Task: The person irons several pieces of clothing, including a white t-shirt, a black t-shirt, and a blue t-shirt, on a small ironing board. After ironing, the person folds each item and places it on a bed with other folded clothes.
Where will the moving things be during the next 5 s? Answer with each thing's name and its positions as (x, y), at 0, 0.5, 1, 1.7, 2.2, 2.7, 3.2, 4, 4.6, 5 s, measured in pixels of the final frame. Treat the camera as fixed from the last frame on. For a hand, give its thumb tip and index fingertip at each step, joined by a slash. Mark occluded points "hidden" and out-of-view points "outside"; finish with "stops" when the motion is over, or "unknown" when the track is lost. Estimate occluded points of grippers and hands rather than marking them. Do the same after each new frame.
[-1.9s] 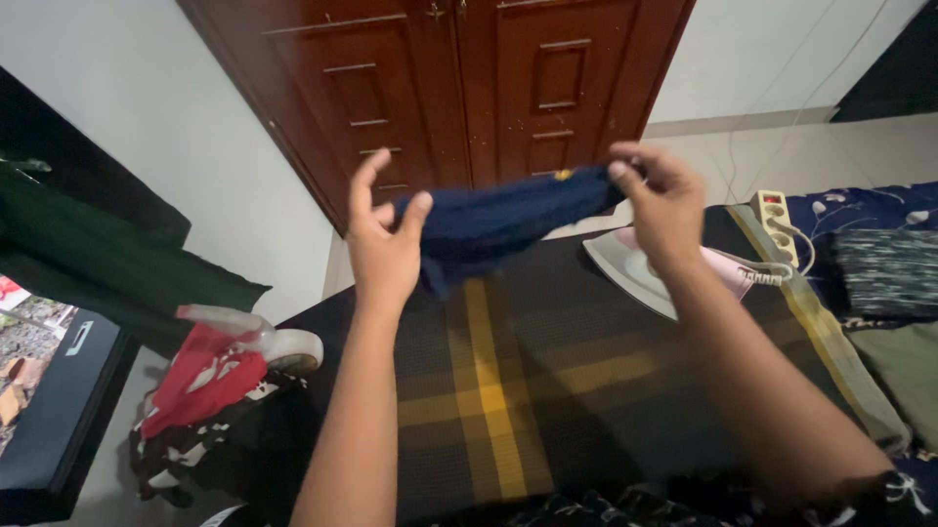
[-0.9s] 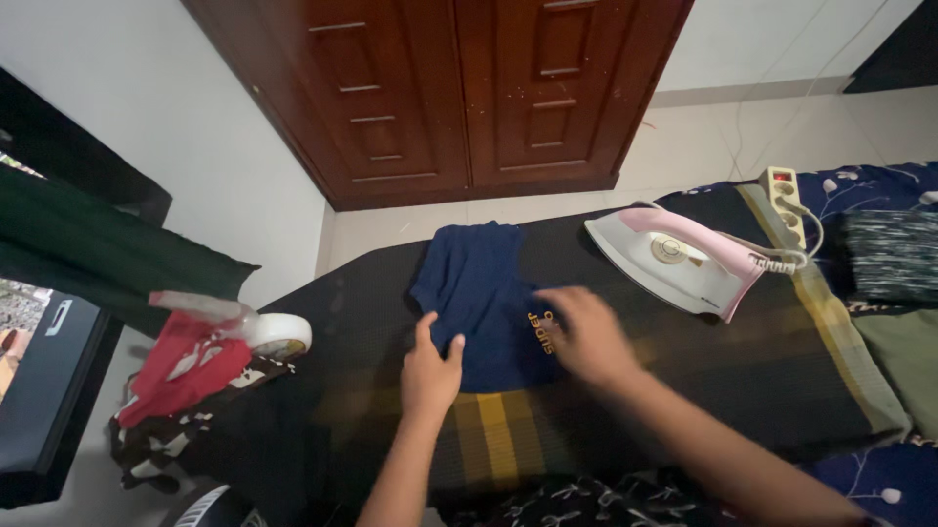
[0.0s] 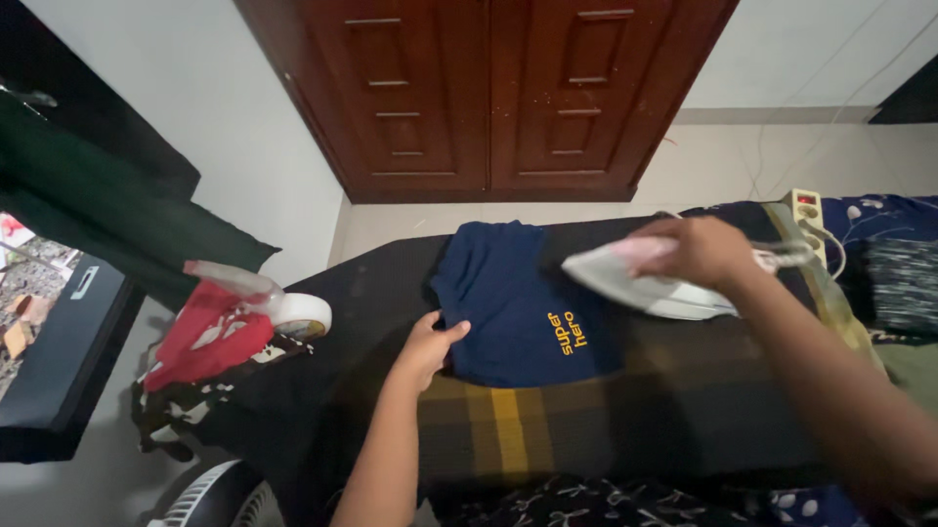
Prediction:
navy blue shorts with yellow lettering: (516, 310) (502, 291) (502, 291) (502, 291) (502, 291) (502, 291) (508, 297) (506, 350) (511, 365) (508, 369)
pink and white iron: (667, 278) (581, 318) (573, 324) (576, 329) (564, 322) (605, 309) (693, 279) (709, 276) (623, 247) (526, 268)
left hand: (468, 323)/(445, 314) (455, 326)/(436, 304) (455, 326)/(438, 306) (455, 325)/(441, 306) (455, 325)/(439, 306) (451, 321)/(435, 302) (447, 310)/(428, 302) (457, 329)/(424, 313) (452, 314)/(438, 312) (418, 323)/(416, 329)
right hand: (632, 282)/(636, 240) (548, 344)/(541, 304) (537, 340)/(566, 313) (567, 342)/(542, 304) (521, 334)/(549, 302) (550, 313)/(567, 276) (643, 260)/(661, 223) (581, 384)/(568, 369) (597, 267)/(606, 222) (478, 279)/(512, 246)

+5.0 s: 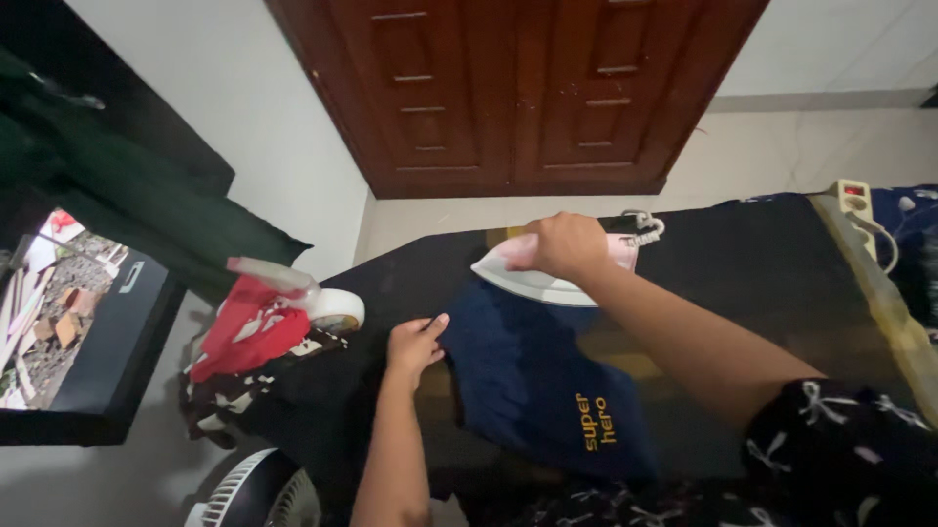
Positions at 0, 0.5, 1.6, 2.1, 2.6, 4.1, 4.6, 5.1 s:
navy blue shorts with yellow lettering: (535, 369) (535, 376) (540, 375) (532, 369) (518, 316) (552, 342) (598, 246) (612, 354)
pink and white iron: (557, 268) (559, 290) (571, 284) (720, 272) stops
left hand: (445, 319)/(444, 326) (446, 316)/(445, 323) (444, 314)/(439, 319) (483, 366)/(441, 288) (458, 304)/(450, 280) (506, 305)/(477, 292) (503, 261)/(475, 236) (516, 338)/(492, 295)
right hand: (507, 278)/(543, 245) (527, 314)/(538, 272) (523, 284)/(553, 253) (642, 262)/(682, 202) (555, 266)/(546, 235) (571, 331)/(614, 288) (610, 231)/(636, 194) (667, 263)/(695, 213)

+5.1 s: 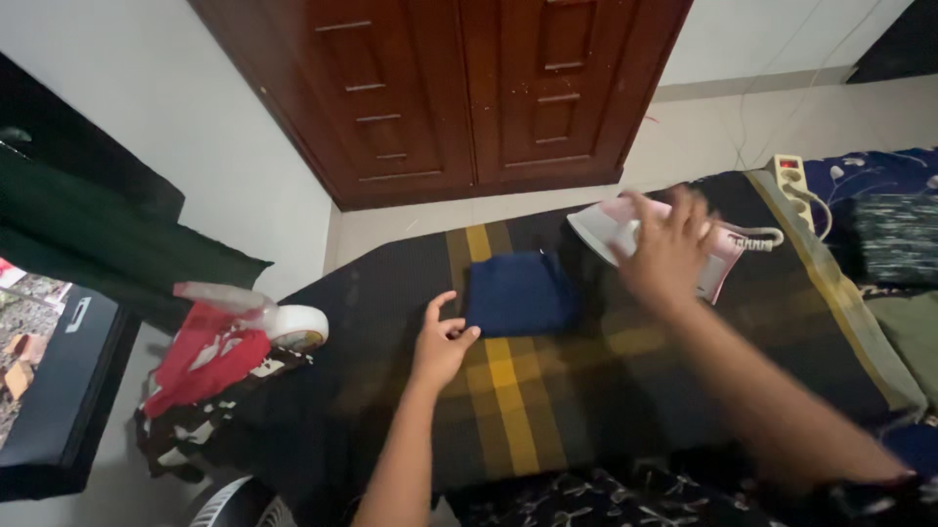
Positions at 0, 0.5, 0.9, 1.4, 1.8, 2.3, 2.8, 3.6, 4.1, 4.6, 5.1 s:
navy blue shorts with yellow lettering: (520, 294) (520, 294) (520, 294) (520, 294) (520, 294) (539, 290) (512, 330) (508, 339) (508, 339) (508, 339) (574, 332)
pink and white iron: (660, 249) (557, 277) (514, 296) (525, 297) (562, 278) (668, 265) (674, 262) (477, 301) (468, 305) (598, 237) (602, 245)
left hand: (478, 331)/(452, 293) (465, 331)/(429, 285) (464, 335)/(416, 289) (466, 332)/(419, 287) (470, 329)/(446, 291) (532, 320)/(545, 282) (502, 291)/(485, 292) (384, 346)/(379, 333) (390, 367)/(386, 342) (455, 333)/(439, 316) (582, 312)/(578, 289)
right hand: (611, 244)/(629, 194) (541, 262)/(527, 222) (470, 285)/(456, 247) (474, 287)/(488, 266) (522, 250)/(537, 229) (639, 227)/(662, 209) (640, 221)/(665, 202) (476, 330)/(443, 315) (471, 332)/(442, 314) (582, 234)/(575, 205) (635, 267)/(607, 297)

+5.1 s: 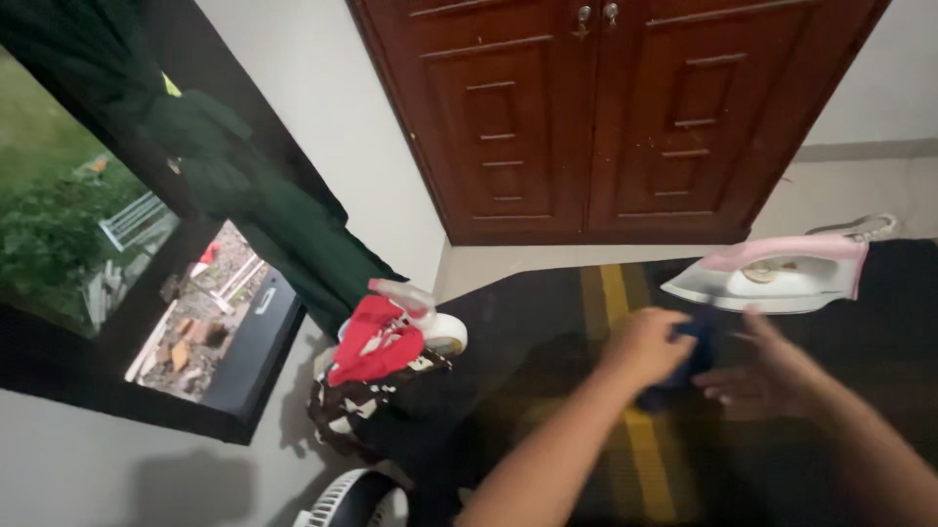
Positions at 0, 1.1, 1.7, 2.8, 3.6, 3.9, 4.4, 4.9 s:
navy blue shorts with yellow lettering: (684, 363) outside outside hidden hidden hidden hidden hidden
pink and white iron: (769, 275) (769, 275) (769, 275) (769, 275) (769, 275) (769, 275) (781, 239) (831, 259)
red and white shirt: (375, 341) (375, 341) (375, 341) (375, 341) (311, 302) (280, 163) (633, 323) (624, 332)
left hand: (692, 347)/(687, 325) outside outside (514, 359)/(505, 340) (266, 304)/(262, 309) (269, 187)/(269, 166) (577, 356)/(571, 350) (638, 392)/(596, 335)
right hand: (751, 308)/(715, 339) outside outside (553, 370)/(539, 353) (405, 367)/(396, 351) (456, 288)/(452, 267) (715, 264)/(719, 228) (779, 239)/(770, 225)

